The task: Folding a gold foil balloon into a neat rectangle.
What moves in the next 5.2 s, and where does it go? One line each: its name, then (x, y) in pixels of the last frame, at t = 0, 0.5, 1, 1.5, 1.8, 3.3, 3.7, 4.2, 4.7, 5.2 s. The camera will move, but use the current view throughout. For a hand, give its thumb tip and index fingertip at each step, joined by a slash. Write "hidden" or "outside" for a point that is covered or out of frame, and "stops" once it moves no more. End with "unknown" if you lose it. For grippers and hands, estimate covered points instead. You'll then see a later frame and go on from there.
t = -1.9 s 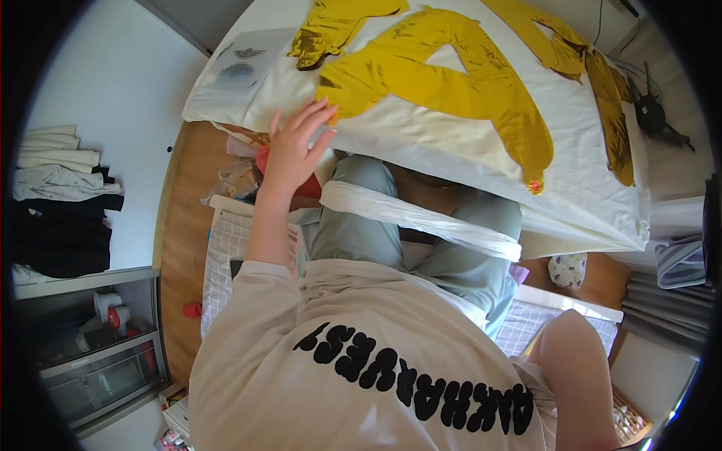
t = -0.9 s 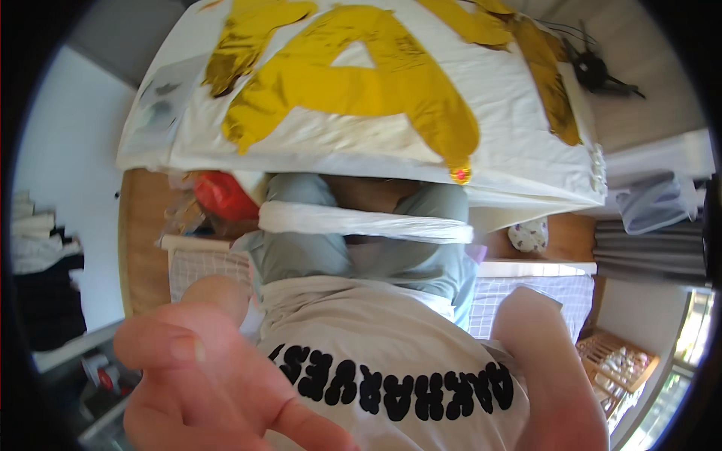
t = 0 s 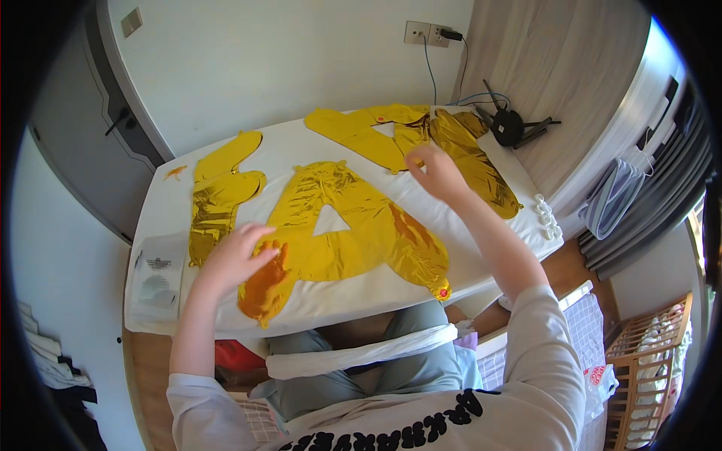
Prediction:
gold foil letter F balloon: (219, 194) (219, 194) (219, 194) (219, 194) (219, 194) (217, 196) (220, 195) (239, 163) (239, 138) (293, 31)
left hand: (273, 253)/(272, 229) (289, 228)/(293, 216) (283, 222)/(286, 211) (223, 193)/(223, 186) (182, 226)/(175, 216) (228, 263)/(205, 249) (225, 263)/(214, 259) (223, 262)/(216, 262) (231, 260)/(221, 259) (233, 260)/(221, 252)
right hand: (409, 164)/(409, 160) (407, 125)/(410, 113) (395, 123)/(405, 113) (401, 128)/(412, 120) (315, 152)/(314, 143) (212, 228)/(216, 235) (218, 212)/(221, 221) (266, 127)/(268, 133) (261, 108)/(274, 101) outside

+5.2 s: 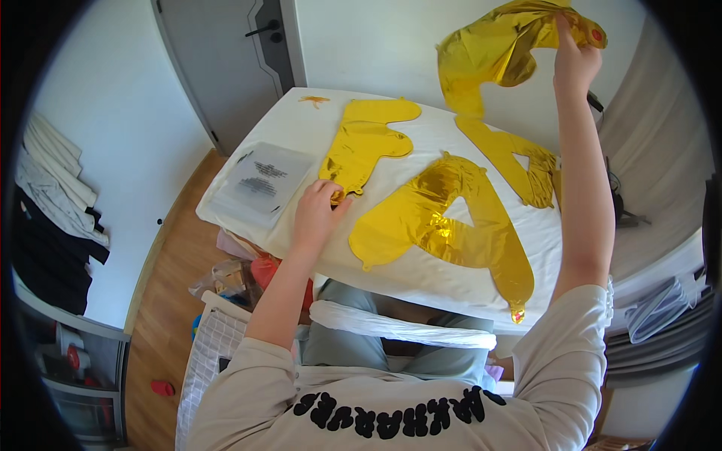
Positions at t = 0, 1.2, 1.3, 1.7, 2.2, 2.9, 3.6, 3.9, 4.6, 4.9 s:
gold foil letter F balloon: (496, 43) (455, 220) (454, 221) (457, 223) (457, 216) stops
left hand: (347, 203)/(339, 191) (387, 262)/(389, 232) (404, 269)/(407, 236) (425, 257)/(423, 225) (415, 223)/(412, 199) (387, 227)/(388, 209) (387, 227)/(389, 209) (388, 226)/(389, 209) (316, 433)/(332, 432) outside
right hand: (559, 19)/(566, 20) (453, 279)/(463, 250) (449, 283)/(458, 254) (475, 272)/(490, 247) (481, 262)/(494, 239) (452, 280)/(455, 266) (452, 283)/(453, 267) (452, 280)/(451, 264) (455, 288)/(456, 274) (466, 288)/(464, 274)

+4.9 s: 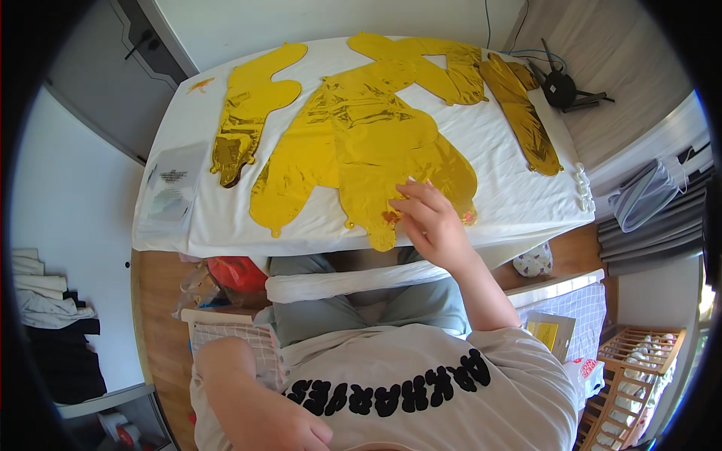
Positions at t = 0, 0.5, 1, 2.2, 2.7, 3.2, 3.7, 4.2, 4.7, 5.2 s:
left hand: outside outside outside (526, 157)/(529, 135) (532, 161)/(528, 140) (529, 156)/(522, 151) (533, 158)/(523, 147) (532, 162)/(523, 139) (531, 161)/(522, 150) (530, 160)/(522, 147)
right hand: (402, 220)/(394, 205) (392, 227)/(384, 221) (403, 224)/(391, 217) (534, 157)/(535, 151) (543, 133)/(542, 134) (535, 163)/(537, 152) (537, 155)/(539, 154) (540, 140)/(541, 145) (547, 147)/(549, 148) (552, 149)/(553, 145)

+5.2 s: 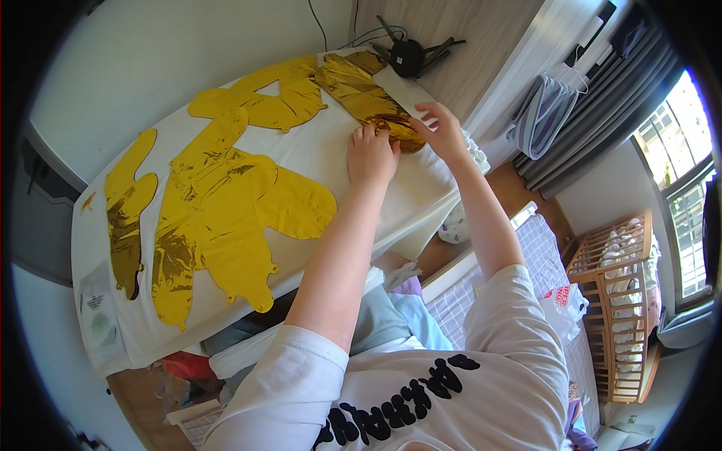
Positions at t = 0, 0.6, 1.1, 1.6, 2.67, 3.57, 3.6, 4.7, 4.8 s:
gold foil letter L balloon: (364, 96) (363, 96) (370, 101) (365, 50) (504, 272) outside outside (226, 212) (230, 206)
left hand: (395, 142)/(382, 133) (395, 142)/(384, 131) (394, 143)/(380, 130) (398, 142)/(383, 129) (421, 121)/(453, 126) outside outside (286, 320)/(306, 294) (302, 333)/(308, 313)
right hand: (413, 120)/(414, 116) (415, 128)/(414, 123) (411, 96)/(411, 91) (403, 17)/(407, 13) (562, 324)/(572, 319) (305, 402)/(297, 430) (294, 401)/(286, 426) (231, 117)/(242, 110) (242, 114)/(255, 107)

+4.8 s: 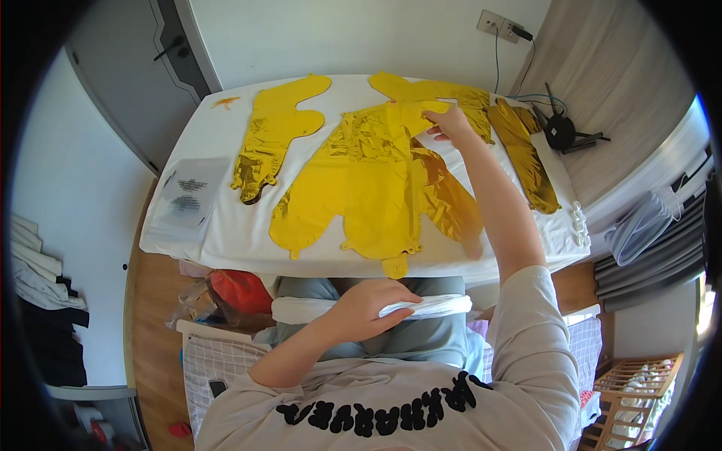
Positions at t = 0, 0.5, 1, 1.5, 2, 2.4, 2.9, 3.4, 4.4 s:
left hand: (407, 313)/(420, 300) (354, 221)/(361, 197) (357, 178)/(362, 147) (358, 177)/(358, 144) (352, 157)/(353, 135) (351, 164)/(352, 138) (354, 168)/(352, 139) (352, 168)/(347, 138) (353, 169)/(346, 137)
right hand: (421, 111)/(430, 111) (432, 162)/(437, 146) (427, 191)/(423, 172) stops

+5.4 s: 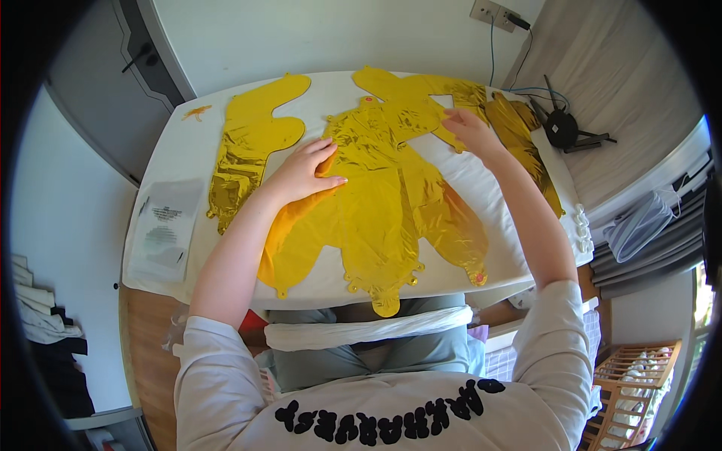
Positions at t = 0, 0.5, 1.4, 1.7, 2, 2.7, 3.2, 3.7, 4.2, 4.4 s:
right hand: (443, 124)/(444, 115) (424, 103)/(431, 104) (397, 96)/(401, 96) (366, 108)/(365, 99) (384, 109)/(383, 96) (371, 116)/(373, 109) (368, 121)/(377, 101) (363, 121)/(373, 96) (422, 145)/(432, 132) (459, 202)/(472, 192)

